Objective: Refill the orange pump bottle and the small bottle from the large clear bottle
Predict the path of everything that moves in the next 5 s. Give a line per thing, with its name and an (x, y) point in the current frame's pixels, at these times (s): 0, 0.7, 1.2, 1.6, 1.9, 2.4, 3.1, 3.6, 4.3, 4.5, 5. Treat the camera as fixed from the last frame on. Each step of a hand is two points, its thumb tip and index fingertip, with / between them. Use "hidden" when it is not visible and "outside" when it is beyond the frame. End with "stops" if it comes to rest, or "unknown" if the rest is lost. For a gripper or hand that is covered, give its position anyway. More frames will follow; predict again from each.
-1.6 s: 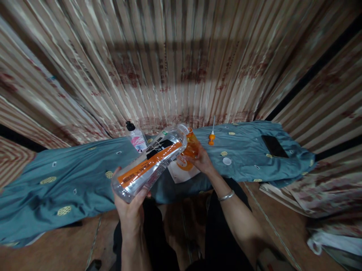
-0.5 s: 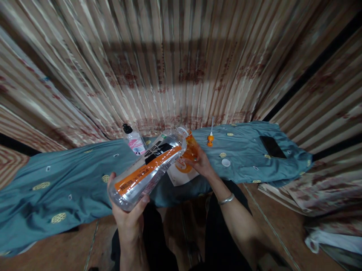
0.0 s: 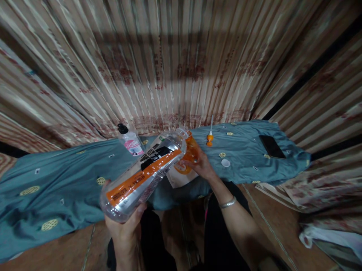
left hand: (144, 201)/(113, 182) (145, 199)/(127, 187) (144, 201)/(126, 185) (147, 200)/(125, 187) (148, 200)/(126, 187) (148, 200)/(126, 187) (150, 201)/(124, 185) (148, 203)/(121, 188) stops

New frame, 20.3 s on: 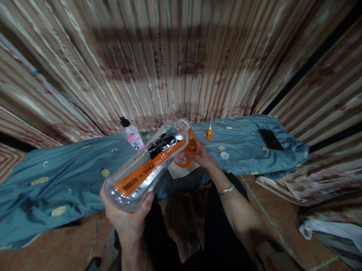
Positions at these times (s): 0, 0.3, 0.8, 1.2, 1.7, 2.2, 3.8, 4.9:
left hand: (152, 188)/(115, 177) (151, 188)/(115, 177) (152, 188)/(113, 177) (152, 189)/(114, 178) (152, 189)/(116, 177) (149, 188)/(120, 176) (143, 184)/(128, 172) (137, 185)/(124, 168)

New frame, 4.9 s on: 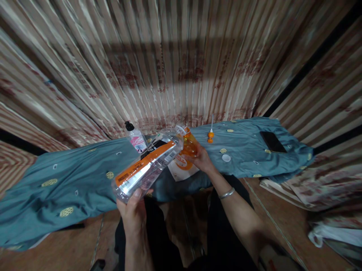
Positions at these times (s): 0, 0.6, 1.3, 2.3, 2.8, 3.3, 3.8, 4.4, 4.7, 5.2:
left hand: (141, 185)/(129, 169) (143, 186)/(130, 176) (144, 188)/(125, 177) unknown

